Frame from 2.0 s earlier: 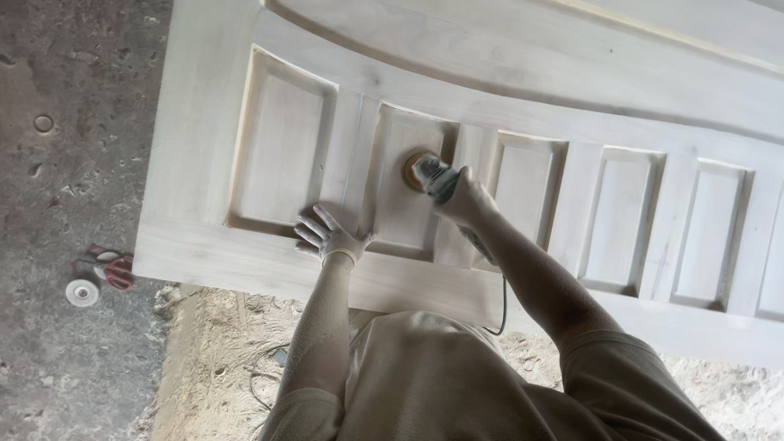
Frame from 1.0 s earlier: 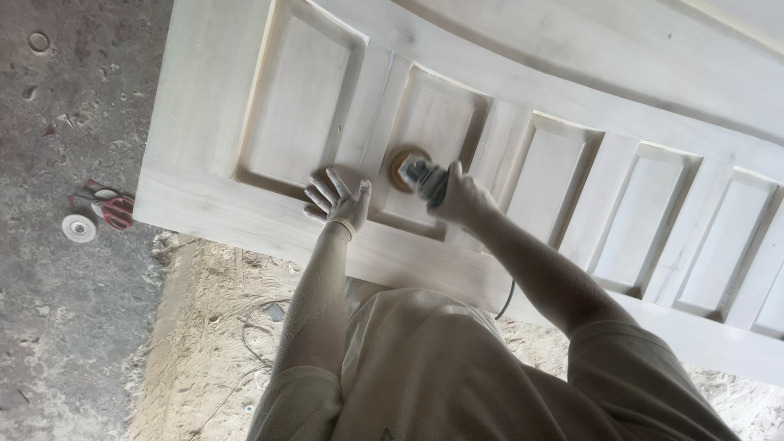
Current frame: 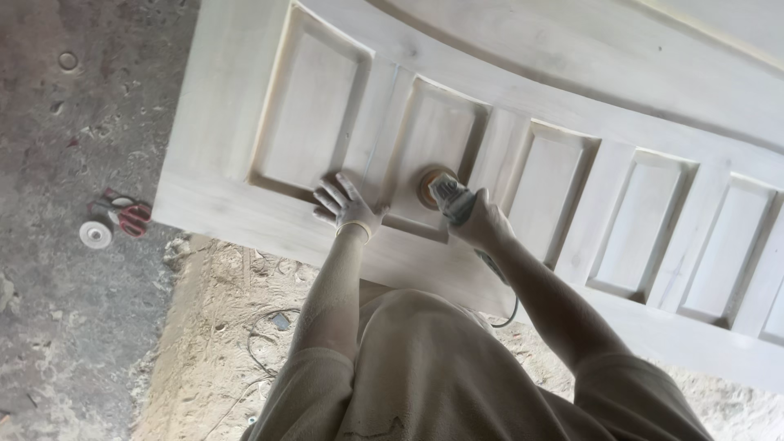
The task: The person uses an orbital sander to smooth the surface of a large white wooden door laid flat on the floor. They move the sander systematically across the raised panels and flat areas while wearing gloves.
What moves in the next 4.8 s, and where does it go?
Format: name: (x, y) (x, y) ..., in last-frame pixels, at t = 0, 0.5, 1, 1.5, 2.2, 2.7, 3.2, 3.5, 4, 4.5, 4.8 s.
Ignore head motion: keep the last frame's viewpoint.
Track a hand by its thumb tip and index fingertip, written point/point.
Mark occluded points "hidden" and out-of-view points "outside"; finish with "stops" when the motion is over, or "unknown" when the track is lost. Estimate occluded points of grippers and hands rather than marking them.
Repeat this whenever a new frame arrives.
left hand: (387, 207)/(336, 175) (363, 246)/(362, 214) (345, 203)/(298, 164) (353, 204)/(308, 162) (354, 191)/(293, 163) (369, 204)/(312, 161) (371, 205)/(315, 162) (370, 200)/(314, 160) (388, 193)/(333, 158) (406, 216)/(376, 165) (403, 215)/(376, 163)
right hand: (452, 226)/(475, 203) (442, 249)/(468, 219) (430, 231)/(448, 205) (458, 131)/(490, 104) (437, 231)/(458, 211) (460, 192)/(481, 165) (492, 104)/(527, 81) (464, 161)/(493, 128) (459, 256)/(477, 230) (489, 165)/(514, 138) (508, 111)/(544, 87)

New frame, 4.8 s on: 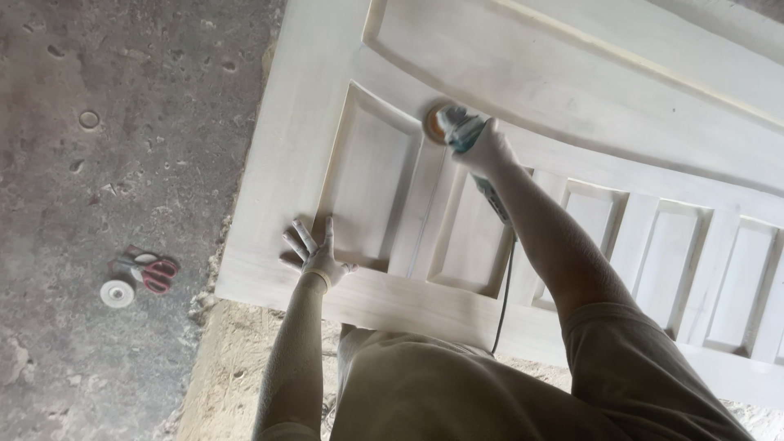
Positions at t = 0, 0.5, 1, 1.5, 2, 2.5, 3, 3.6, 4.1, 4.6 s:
left hand: (359, 266)/(327, 215) (356, 262)/(319, 213) (362, 249)/(329, 214) (381, 290)/(350, 239) (375, 288)/(346, 234) (377, 250)/(354, 221) (389, 247)/(360, 219) (387, 276)/(362, 226) (388, 265)/(364, 225) (375, 236)/(365, 223)
right hand: (457, 153)/(492, 125) (442, 217)/(468, 186) (448, 314)/(462, 284) (464, 246)/(485, 217) (473, 167)/(507, 138) (449, 264)/(465, 235) (450, 286)/(465, 259) (464, 164)/(500, 139) (458, 253)/(479, 221) (473, 293)/(493, 264)

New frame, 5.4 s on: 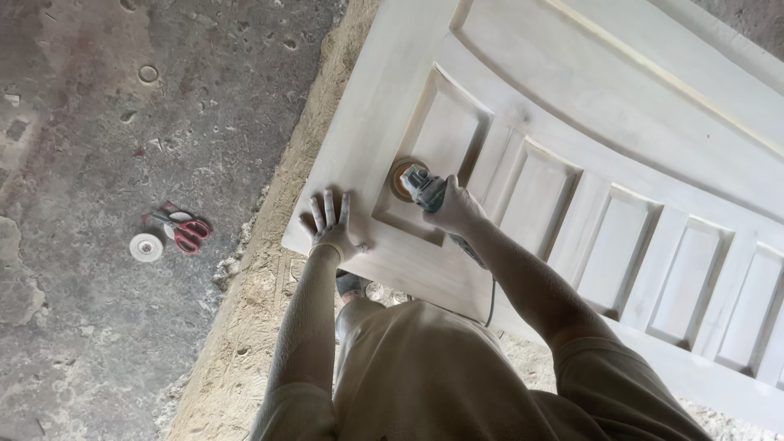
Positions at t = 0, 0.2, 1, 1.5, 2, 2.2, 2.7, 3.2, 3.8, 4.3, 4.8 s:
left hand: (371, 252)/(346, 192) (371, 250)/(346, 191) (371, 219)/(343, 186) (366, 219)/(340, 188) (360, 213)/(336, 184) (360, 217)/(335, 187) (363, 222)/(333, 189) (363, 216)/(333, 183) (369, 210)/(339, 176) (370, 203)/(340, 166) (369, 219)/(340, 175)
right hand: (427, 215)/(450, 184) (439, 174)/(467, 146) (436, 218)/(459, 184) (447, 165)/(479, 135) (456, 157)/(486, 123) (455, 128)/(489, 100) (463, 126)/(496, 99) (466, 190)/(490, 164) (464, 156)/(498, 131) (452, 212)/(473, 183) (442, 216)/(466, 192)

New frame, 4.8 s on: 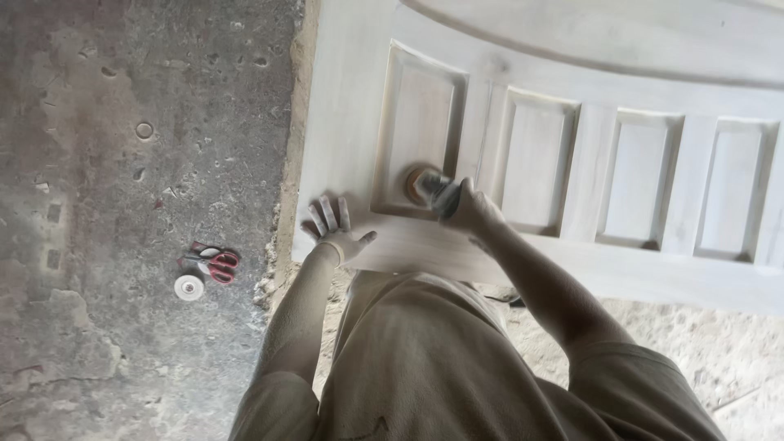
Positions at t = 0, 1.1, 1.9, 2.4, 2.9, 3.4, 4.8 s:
left hand: (376, 233)/(341, 197) (359, 243)/(341, 183) (355, 230)/(339, 173) (354, 230)/(341, 170) (356, 227)/(342, 167) (355, 227)/(343, 168) (352, 242)/(335, 182)
right hand: (444, 217)/(463, 188) (420, 208)/(441, 180) (435, 127)/(464, 100) (425, 210)/(444, 181) (422, 193)/(441, 163) (423, 182)/(448, 157) (419, 137)/(448, 110)

